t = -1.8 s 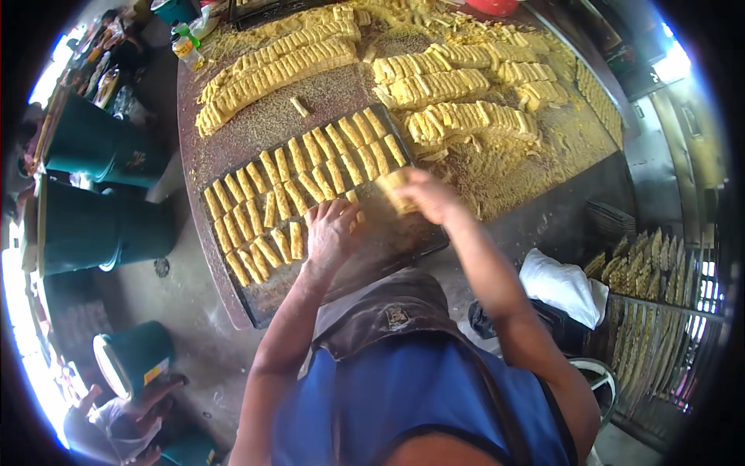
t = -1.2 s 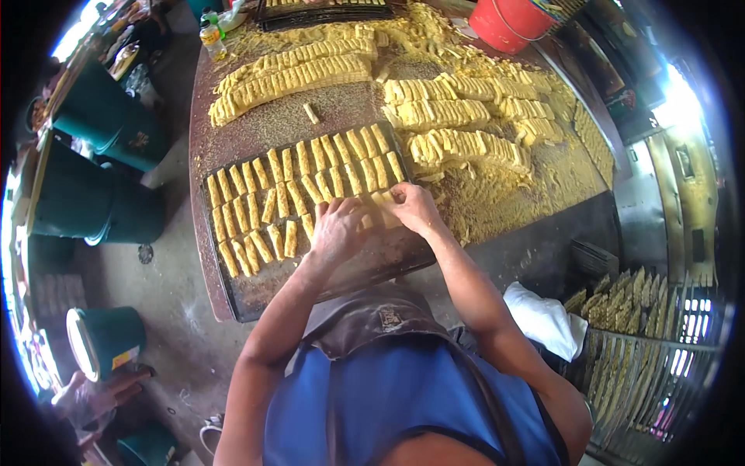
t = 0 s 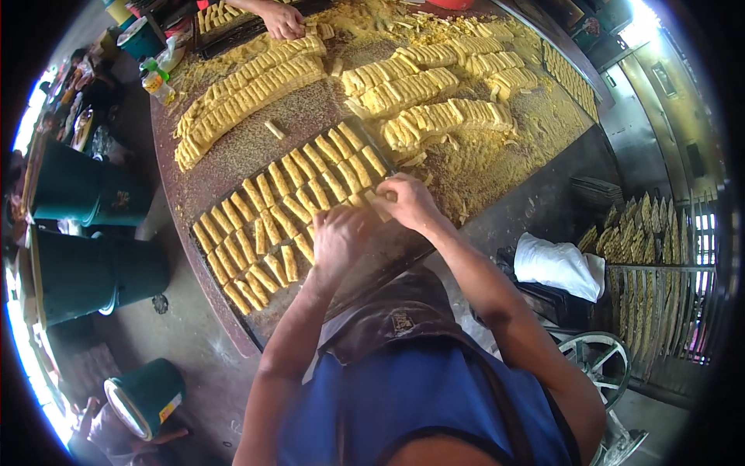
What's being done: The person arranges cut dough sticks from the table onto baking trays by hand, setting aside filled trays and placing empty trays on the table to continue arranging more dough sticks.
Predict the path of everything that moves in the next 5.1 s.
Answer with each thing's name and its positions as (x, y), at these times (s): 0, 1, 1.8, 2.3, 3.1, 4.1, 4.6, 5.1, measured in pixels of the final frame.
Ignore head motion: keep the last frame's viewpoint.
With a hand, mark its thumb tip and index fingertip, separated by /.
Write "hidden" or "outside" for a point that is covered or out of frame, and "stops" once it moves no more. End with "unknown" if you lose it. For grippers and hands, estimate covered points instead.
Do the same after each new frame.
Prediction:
bunch of yellow dough sticks: hidden (507, 123) (423, 168) (259, 306) (284, 301) (313, 289) (315, 286) (329, 281)
left hand: (367, 222)/(365, 214) (433, 181)/(433, 173) (260, 271)/(255, 264) (253, 336)/(243, 323) (285, 328)/(269, 313) (303, 312)/(298, 310) (320, 311)/(309, 296) (334, 304)/(321, 285)
right hand: (380, 202)/(382, 191) (491, 113)/(493, 121) (422, 153)/(419, 146) (261, 315)/(258, 291) (287, 300)/(293, 284) (325, 281)/(334, 267) (327, 280)/(336, 271) (345, 267)/(344, 246)

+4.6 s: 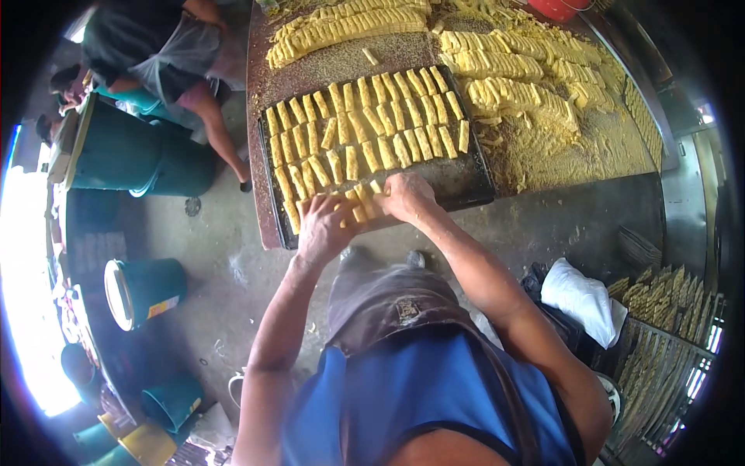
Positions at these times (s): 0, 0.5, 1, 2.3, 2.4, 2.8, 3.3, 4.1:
bunch of yellow dough sticks: (364, 202) (382, 197) (334, 209) stops
bunch of yellow dough sticks: hidden hidden hidden (536, 138) (485, 156) (418, 181) (425, 181) (451, 174)
left hand: (362, 224)/(356, 204) (378, 222)/(373, 198) (369, 198)/(367, 175) (389, 206)/(386, 188) (400, 213)/(398, 193) (410, 211)/(407, 189) (428, 205)/(423, 185) (449, 194)/(448, 177)
right hand: (378, 199)/(388, 196) (400, 191)/(405, 172) (504, 139)/(500, 141) (536, 122)/(532, 125) (480, 149)/(476, 145) (415, 181)/(424, 172) (426, 178)/(438, 168) (458, 166)/(461, 156)

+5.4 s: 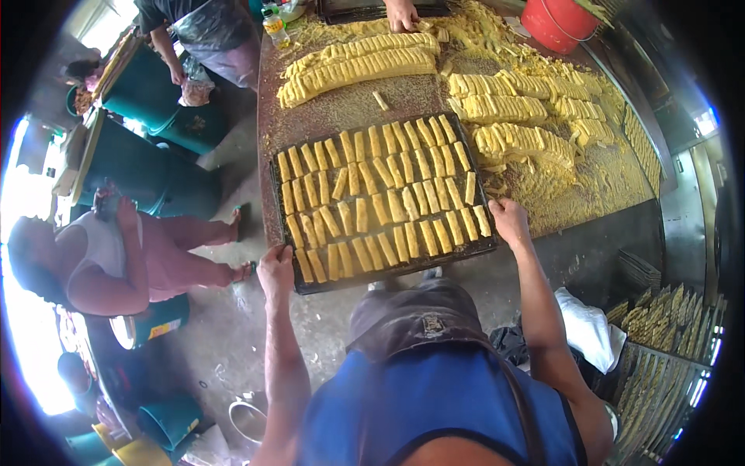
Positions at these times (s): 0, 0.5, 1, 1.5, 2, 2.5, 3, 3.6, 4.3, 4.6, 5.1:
dark metal baking tray: (380, 200) (445, 170) (608, 203) (613, 214) (619, 189) stops
single yellow dough stick: hidden hidden hidden (600, 144) (600, 144) (573, 144) (529, 146) (294, 159) stops
left hand: (286, 245)/(284, 246) (305, 195)/(304, 195) (569, 183)/(560, 177) (593, 232)/(584, 222) (592, 223)/(582, 222) (585, 214)/(578, 215) (339, 178)/(325, 167) (299, 225)/(289, 217) (487, 159)/(492, 150) (504, 152)/(505, 139) (444, 147)/(446, 142)
right hand: (490, 198)/(495, 208) (547, 208)/(533, 220) (642, 270)/(637, 262) (654, 249)/(645, 248) (615, 149)/(610, 148) (596, 148)/(594, 148) (532, 143)/(526, 143) (297, 153)/(300, 155) (562, 149)/(568, 155) (557, 147)/(558, 158) (569, 153)/(564, 155)

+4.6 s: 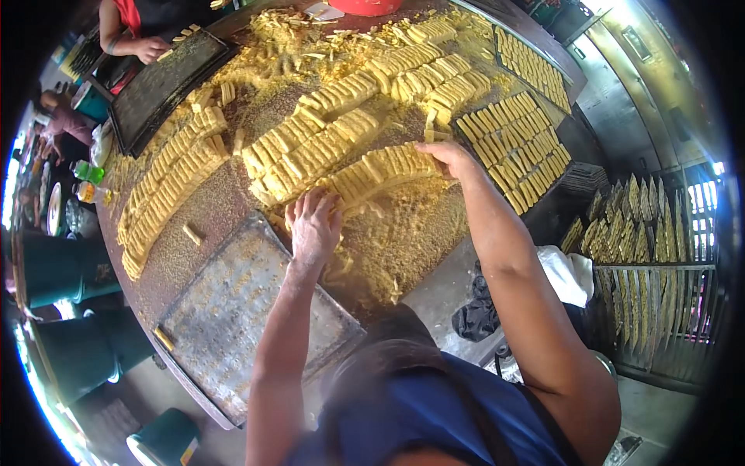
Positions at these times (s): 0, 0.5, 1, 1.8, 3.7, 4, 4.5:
bunch of yellow dough sticks: (428, 160) (431, 161) (437, 158) (179, 310) (220, 278) (228, 269) (218, 272)
left hand: (337, 213)/(332, 196) (264, 261)/(264, 254) (201, 345)/(200, 339) (180, 339)/(170, 326) (210, 311)/(196, 293) (221, 307)/(213, 282) (220, 304)/(203, 284)
right hand: (412, 147)/(423, 153) (430, 146)/(428, 147) (427, 151)/(439, 137) (173, 321)/(178, 299) (214, 277)/(213, 259) (221, 269)/(219, 247) (215, 276)/(212, 254)

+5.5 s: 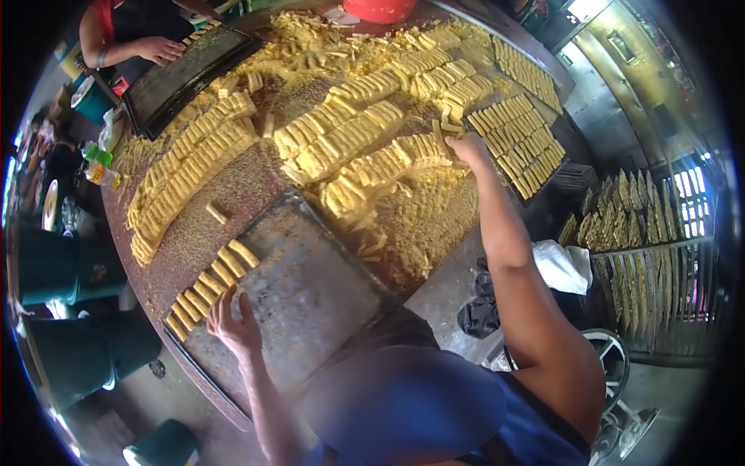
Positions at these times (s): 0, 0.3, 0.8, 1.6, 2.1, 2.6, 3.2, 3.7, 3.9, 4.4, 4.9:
bunch of yellow dough sticks: (438, 149) (429, 154) (436, 151) (263, 224) (265, 226) (291, 209) (293, 205) (280, 217) (278, 219) (271, 226) (271, 226)
left hand: (244, 293)/(232, 287) (300, 269)/(291, 260) (260, 304)/(253, 295) (271, 254)/(257, 239) (276, 255)/(260, 239) (291, 241)/(278, 220) (281, 215)/(278, 216) (290, 238)/(274, 220) (288, 238)/(272, 220) (273, 240)/(266, 230) (369, 189)/(364, 176)
right hand: (444, 141)/(456, 152) (414, 143)/(426, 148) (434, 141)/(434, 140) (261, 227)/(269, 211) (265, 222)/(265, 207) (297, 201)/(297, 185) (298, 203)/(306, 197) (284, 208)/(289, 199) (280, 212)/(289, 203) (395, 145)/(397, 145) (422, 145)/(433, 154)

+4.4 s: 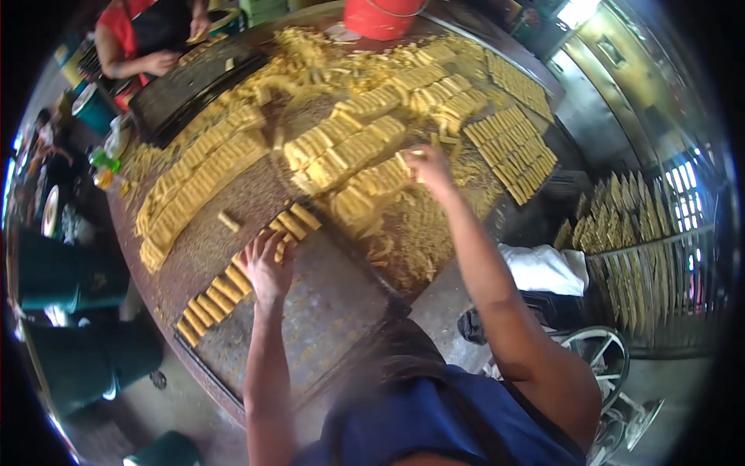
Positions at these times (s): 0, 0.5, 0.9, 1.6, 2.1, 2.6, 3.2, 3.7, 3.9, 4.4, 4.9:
bunch of yellow dough sticks: hidden hidden (433, 161) (452, 141) (278, 285) (212, 334) (231, 337) (239, 326) (238, 326) (230, 331) (230, 331)
single yellow dough stick: hidden hidden hidden (420, 124) (215, 359) hidden hidden hidden hidden hidden (235, 334)
left hand: (288, 243)/(282, 233) (380, 196)/(375, 184) (426, 157)/(421, 147) (411, 140)/(401, 125) (216, 330)/(213, 324) (228, 355)/(208, 339) (241, 355)/(222, 340) (252, 339)/(238, 324) (250, 339)/(236, 323) (234, 345)/(214, 335) (344, 262)/(342, 250)
right hand: (405, 156)/(406, 156) (428, 156)/(439, 165) (430, 163)/(433, 167) (446, 155)/(448, 151) (278, 280)/(279, 271) (221, 328)/(230, 316) (238, 326)/(247, 314) (246, 313)/(248, 298) (245, 306)/(249, 297) (363, 193)/(362, 194) (450, 165)/(444, 156)

